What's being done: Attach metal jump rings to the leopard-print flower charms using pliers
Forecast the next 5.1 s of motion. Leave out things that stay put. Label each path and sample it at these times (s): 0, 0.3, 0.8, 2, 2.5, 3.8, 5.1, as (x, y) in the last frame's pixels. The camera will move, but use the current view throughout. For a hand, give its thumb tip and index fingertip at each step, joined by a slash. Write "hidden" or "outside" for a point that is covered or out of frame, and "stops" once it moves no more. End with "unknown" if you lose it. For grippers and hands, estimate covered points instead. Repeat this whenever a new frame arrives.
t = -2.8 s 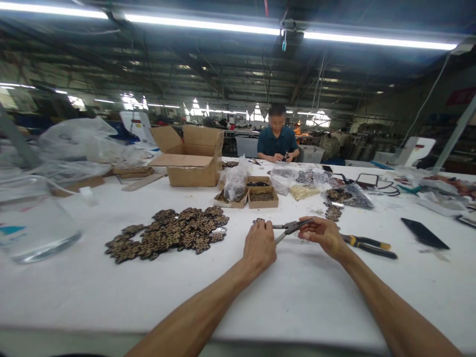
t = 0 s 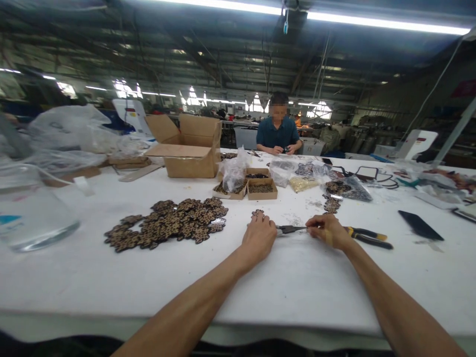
grey needle-nose pliers: (286, 229) (285, 224) (280, 211) (281, 214) (281, 216) stops
left hand: (267, 235)/(272, 229) (265, 233)/(272, 227) (261, 226)/(267, 217) (259, 232)/(268, 208) stops
right hand: (310, 230)/(308, 228) (318, 234)/(313, 230) (314, 229)/(312, 229) (307, 214)/(310, 216) (303, 212)/(305, 211) (302, 213)/(304, 213) (302, 218)/(301, 216)

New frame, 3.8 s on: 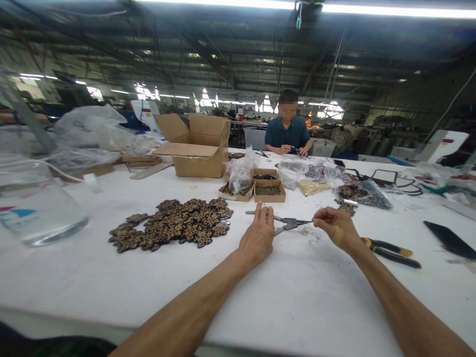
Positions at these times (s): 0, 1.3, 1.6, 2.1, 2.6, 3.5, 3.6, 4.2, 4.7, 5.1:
left hand: (263, 239)/(275, 207) (263, 240)/(275, 211) (264, 241)/(275, 210) (265, 239)/(275, 210) (264, 239)/(274, 216) (263, 236)/(276, 212) (263, 236)/(276, 210) (264, 236)/(277, 205) (265, 238)/(276, 212) (272, 247)/(282, 228)

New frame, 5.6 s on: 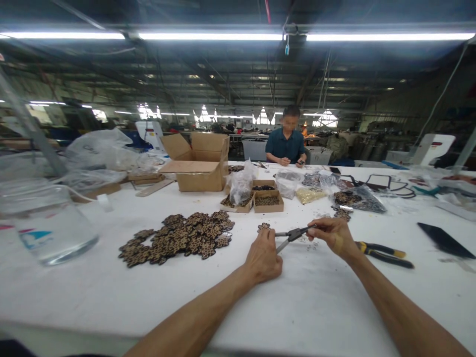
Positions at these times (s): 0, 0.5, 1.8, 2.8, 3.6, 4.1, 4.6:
grey needle-nose pliers: (294, 234) (294, 234) (294, 234) (294, 237) (292, 235) (282, 220) (253, 210)
left hand: (276, 256)/(279, 235) (270, 251)/(275, 237) (271, 241)/(275, 234) (271, 247)/(274, 236) (267, 246)/(275, 236) (260, 237)/(271, 221) (255, 232)/(262, 220)
right hand: (310, 232)/(309, 228) (316, 231)/(314, 225) (318, 233)/(314, 227) (314, 238)/(311, 235) (324, 231)/(318, 227) (320, 232)/(314, 230) (313, 235)/(312, 237)

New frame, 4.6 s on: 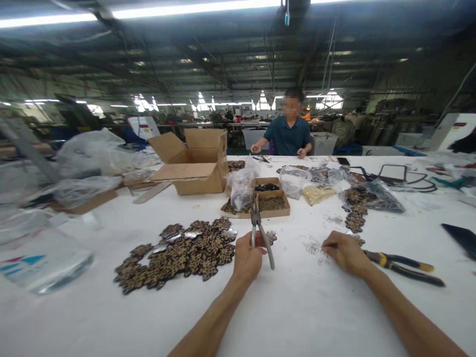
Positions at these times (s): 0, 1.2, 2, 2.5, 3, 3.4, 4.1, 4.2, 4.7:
grey needle-nose pliers: (256, 218) (254, 236) (255, 241) stops
left hand: (260, 250)/(267, 235) (245, 252)/(249, 241) (286, 254)/(276, 241) (288, 257)/(274, 239) (286, 254)/(274, 238) (284, 255)/(270, 236) (257, 232)/(251, 233) (274, 239)/(264, 236) (281, 244)/(268, 233)
right hand: (325, 246)/(323, 249) (360, 232)/(357, 227) (319, 277)/(318, 267) (321, 283)/(320, 278) unknown

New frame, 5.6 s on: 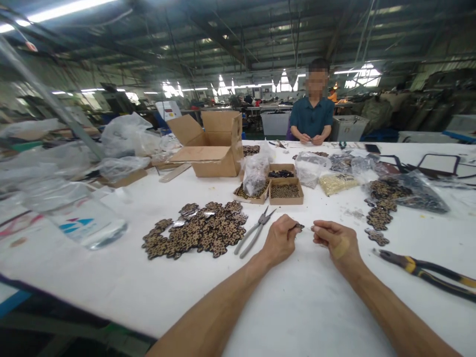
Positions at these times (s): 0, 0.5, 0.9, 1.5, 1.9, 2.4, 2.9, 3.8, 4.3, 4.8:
leopard-print flower charm: (298, 227) (302, 233) (303, 234) (302, 235) (303, 234) (304, 238) (307, 242) (307, 238) (294, 228) (294, 229)
left hand: (297, 228)/(301, 233) (304, 235)/(307, 241) (307, 236)/(309, 240) (306, 237)/(309, 239) (304, 236)/(306, 237) (306, 238)/(307, 239) (311, 245)/(314, 243) (309, 240)/(313, 242) (299, 229)/(302, 230) (300, 231)/(302, 231)
right hand: (314, 229)/(315, 224) (315, 228)/(316, 225) (315, 228)/(316, 225) (313, 231)/(314, 228) (313, 234)/(311, 230) (316, 240)/(312, 241) (315, 242)/(314, 236) (313, 239)/(313, 235) (359, 222)/(359, 221) (361, 224)/(361, 225)

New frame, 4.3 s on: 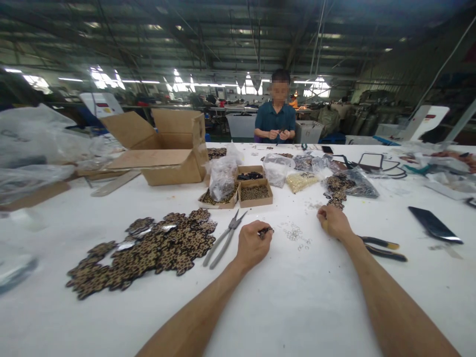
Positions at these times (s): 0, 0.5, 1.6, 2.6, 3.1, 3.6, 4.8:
yellow and black pliers: (367, 244) (367, 244) (367, 244) (367, 244) (356, 229) (343, 212) (292, 224)
leopard-print flower charm: (266, 231) (266, 232) (268, 238) (273, 249) (265, 239) (263, 234) (278, 240)
left hand: (271, 231)/(273, 232) (272, 233)/(274, 233) (275, 238)/(277, 237) (278, 243)/(279, 241) (271, 239)/(274, 238) (268, 234)/(271, 232) (280, 243)/(285, 242)
right hand: (322, 216)/(321, 215) (323, 217)/(323, 219) (281, 237)/(284, 239) (278, 241)/(281, 245) unknown

